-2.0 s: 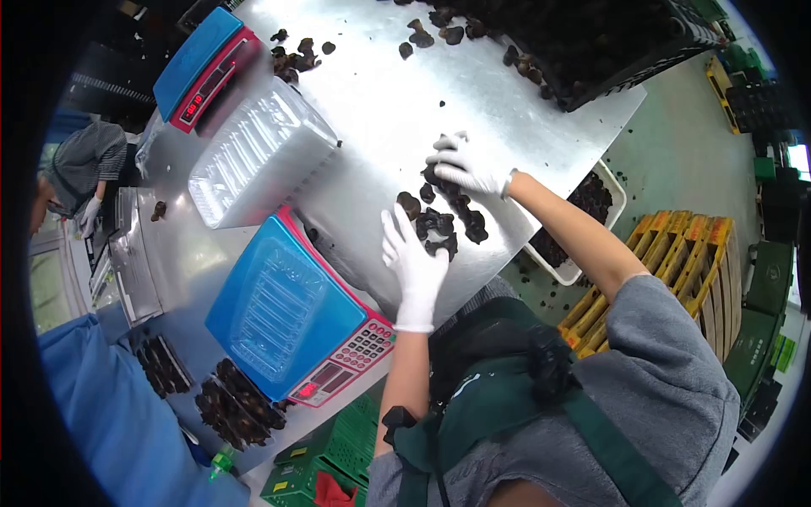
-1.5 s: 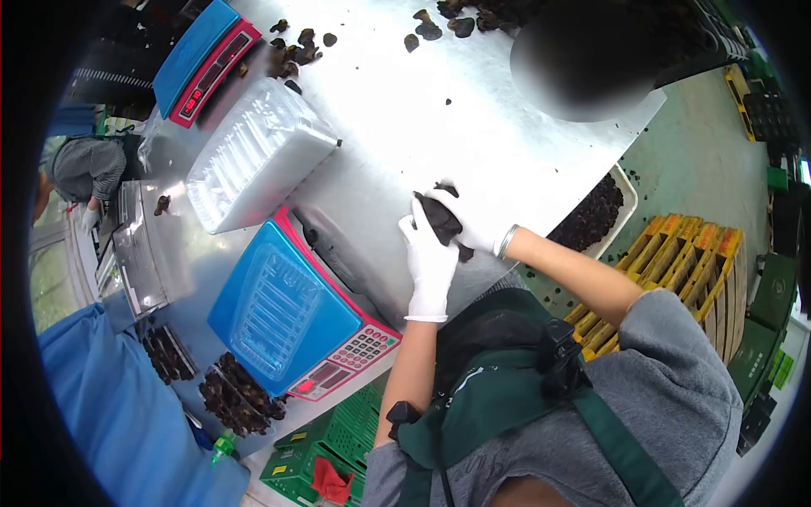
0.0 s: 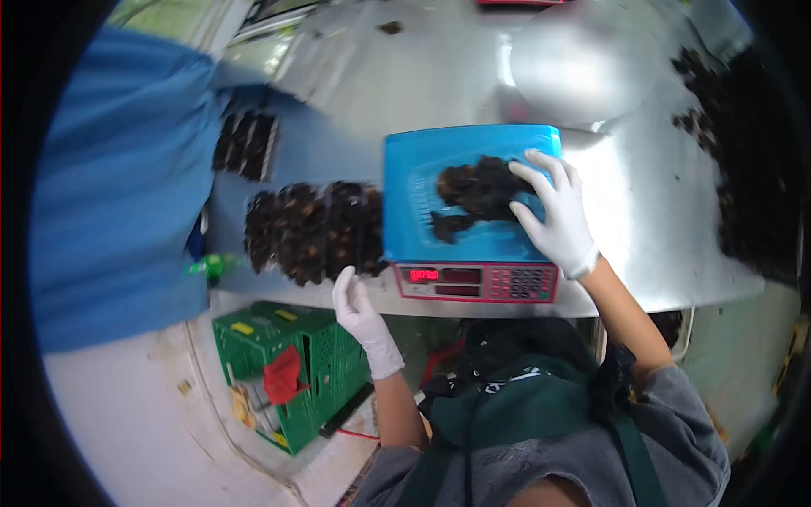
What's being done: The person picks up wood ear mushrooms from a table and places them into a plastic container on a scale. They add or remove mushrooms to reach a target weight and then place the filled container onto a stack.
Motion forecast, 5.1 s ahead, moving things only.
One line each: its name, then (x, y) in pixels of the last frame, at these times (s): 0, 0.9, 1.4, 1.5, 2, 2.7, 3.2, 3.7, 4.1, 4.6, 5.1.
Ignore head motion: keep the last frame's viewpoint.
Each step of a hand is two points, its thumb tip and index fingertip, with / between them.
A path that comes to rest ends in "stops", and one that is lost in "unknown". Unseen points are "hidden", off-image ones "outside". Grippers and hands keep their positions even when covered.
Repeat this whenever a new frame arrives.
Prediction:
row of filled mushroom trays: (319, 231) (323, 230) (324, 233) (324, 233) (324, 233) (317, 230) (316, 207) stops
left hand: (359, 283)/(349, 270) (251, 269)/(252, 265) (267, 164)/(258, 154) (271, 164)/(265, 159) (262, 153)/(259, 155) (234, 264)/(243, 260) (244, 241)/(245, 237) (263, 197)/(253, 194) (245, 201)/(241, 201) (437, 287)/(441, 268) (449, 196)/(446, 187)
right hand: (523, 202)/(518, 167) (348, 278)/(347, 279) (427, 332)/(423, 328) (447, 322)/(443, 316) (449, 314)/(448, 305) (348, 281)/(346, 284) (346, 254)/(345, 254) (362, 296)/(360, 291) (377, 314)/(372, 307) (465, 270)/(463, 251) (664, 321)/(666, 309)

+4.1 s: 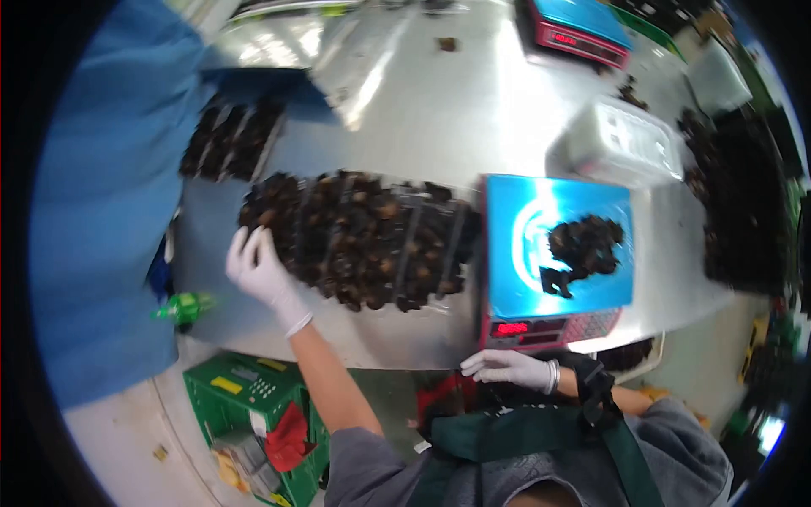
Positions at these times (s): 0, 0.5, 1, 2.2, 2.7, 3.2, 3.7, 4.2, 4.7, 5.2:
dark wood ear mushroom piece: hidden hidden (578, 261) (369, 323) hidden hidden hidden hidden hidden hidden
left hand: (266, 231)/(259, 230) (581, 342)/(591, 324) (591, 256)/(592, 247) (350, 308)/(354, 286) (232, 254)/(236, 236) (233, 281)/(232, 264) (584, 374)/(590, 365) (632, 367)/(637, 362) (652, 275)/(653, 250) (648, 237)/(647, 215)
right hand: (480, 376)/(463, 368) (601, 323)/(584, 304) (685, 336)/(683, 327) (543, 333)/(534, 312) (578, 325)/(572, 316) (595, 329)/(587, 323) (621, 324)/(615, 315) (634, 340)/(643, 323) (683, 221)/(689, 206) (705, 225)/(712, 212)

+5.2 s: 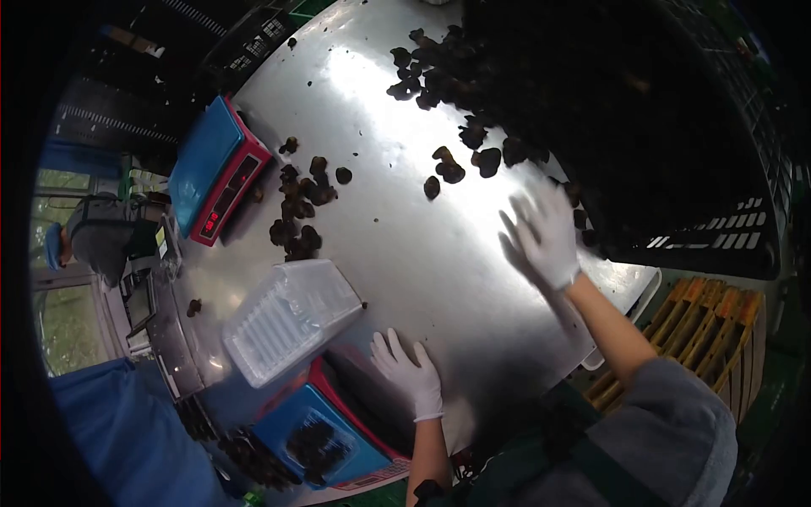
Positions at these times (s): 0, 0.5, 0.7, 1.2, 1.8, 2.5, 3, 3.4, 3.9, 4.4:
left hand: (415, 346)/(390, 331) (422, 348)/(398, 333) (488, 329)/(478, 299) (466, 302)/(453, 272) (436, 377)/(414, 360) (441, 363)/(436, 354) (434, 365)/(431, 354) (429, 363)/(426, 350) (471, 328)/(468, 314) (424, 376)/(419, 368)
right hand: (519, 226)/(518, 193) (517, 156)/(529, 121) (490, 288)/(484, 254) (543, 227)/(547, 203) (476, 255)/(465, 227) (528, 311)/(527, 293) (488, 363)/(482, 360) (444, 345)/(436, 333) (635, 329)/(647, 312) (486, 338)/(481, 322)

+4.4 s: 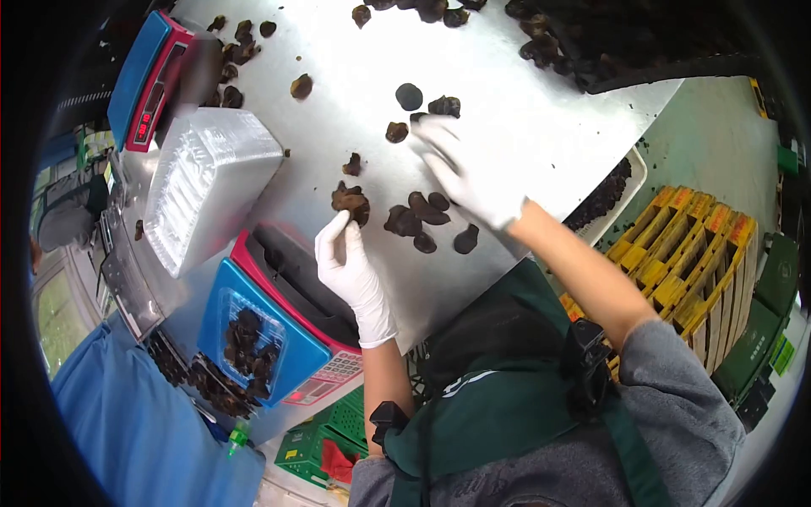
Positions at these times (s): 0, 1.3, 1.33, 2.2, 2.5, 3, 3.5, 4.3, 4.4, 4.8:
handful of wood ear mushrooms: (412, 215) (412, 215) (412, 215) (412, 215) (412, 215) (412, 215) (412, 215) (412, 215) (390, 208) (392, 221)
left hand: (353, 224)/(346, 213) (358, 254)/(334, 237) (357, 251)/(330, 234) (377, 222)/(337, 198) (380, 221)/(340, 198) unknown
right hand: (430, 162)/(422, 140) (466, 193)/(465, 132) (460, 189)/(458, 125) outside (439, 20)/outside (366, 80)/(370, 45) (479, 17)/outside (394, 95)/(381, 83) (397, 162)/(377, 155) (355, 194)/(342, 155)

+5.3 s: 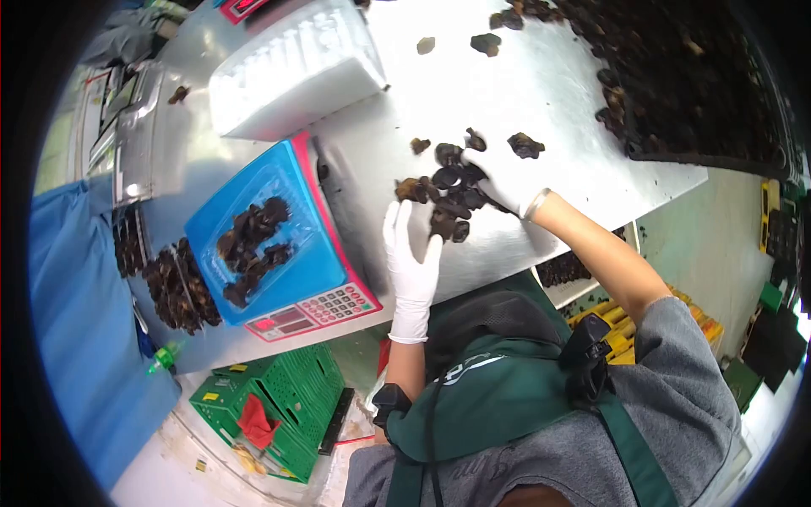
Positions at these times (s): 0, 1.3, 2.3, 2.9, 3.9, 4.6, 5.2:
handful of wood ear mushrooms: (447, 190) (465, 190) (262, 239) stops
brown wood ear mushroom piece: hidden hidden hidden hidden (357, 289) (368, 264) (631, 250)
left hand: (436, 239)/(406, 203) (446, 220)/(426, 172) (224, 311)/(189, 272) (205, 305)/(189, 291) (327, 316)/(303, 291) (191, 284)/(184, 271) (186, 307)/(182, 294)
right hand: (481, 178)/(468, 160) (469, 225)/(471, 172) (214, 225)/(207, 199) (323, 242)/(313, 233) (362, 280)/(359, 271) (380, 248)/(377, 236) (633, 267)/(635, 262)

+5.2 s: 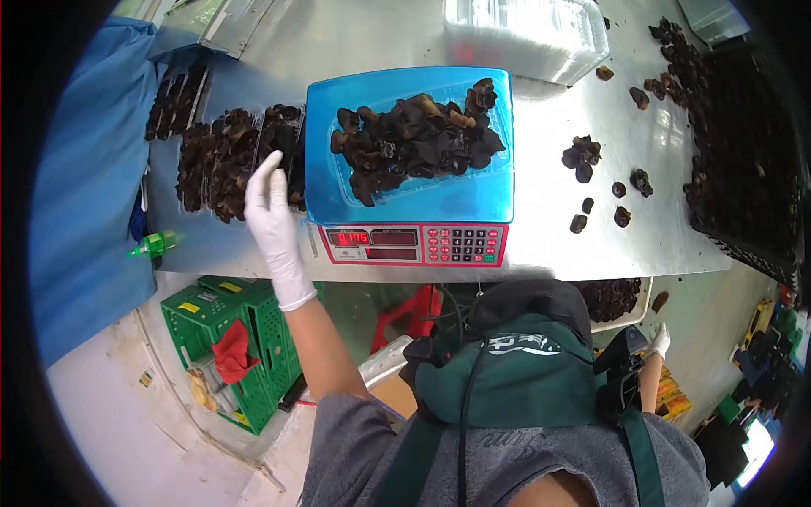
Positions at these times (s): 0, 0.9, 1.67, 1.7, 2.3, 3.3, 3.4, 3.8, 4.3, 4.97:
clear plastic tray: (416, 142) (416, 142) (416, 142) (416, 142) (416, 142) (415, 150) (381, 148) (211, 179) (207, 171) (228, 166)
handful of wood ear mushrooms: (416, 141) (416, 141) (416, 141) (416, 141) (416, 141) (414, 150) (380, 150) (210, 180) (206, 171) (228, 166)
left hand: (277, 171)/(275, 154) (328, 136)/(341, 112) (354, 197)/(345, 195) (353, 194)/(343, 193) (330, 231)/(328, 211) (333, 195)/(326, 178) (305, 206)/(298, 192) (191, 245)/(187, 240) (202, 219)/(200, 219) (206, 256)/(209, 243)
right hand: (659, 316)/(659, 312) (480, 125)/(477, 92) (558, 205)/(545, 196) (561, 206)/(549, 199) (548, 204)/(535, 196) (501, 121)/(497, 111) (462, 107)/(459, 97) (212, 115)/(218, 109) (192, 107)/(194, 100) (518, 28)/(518, 28)

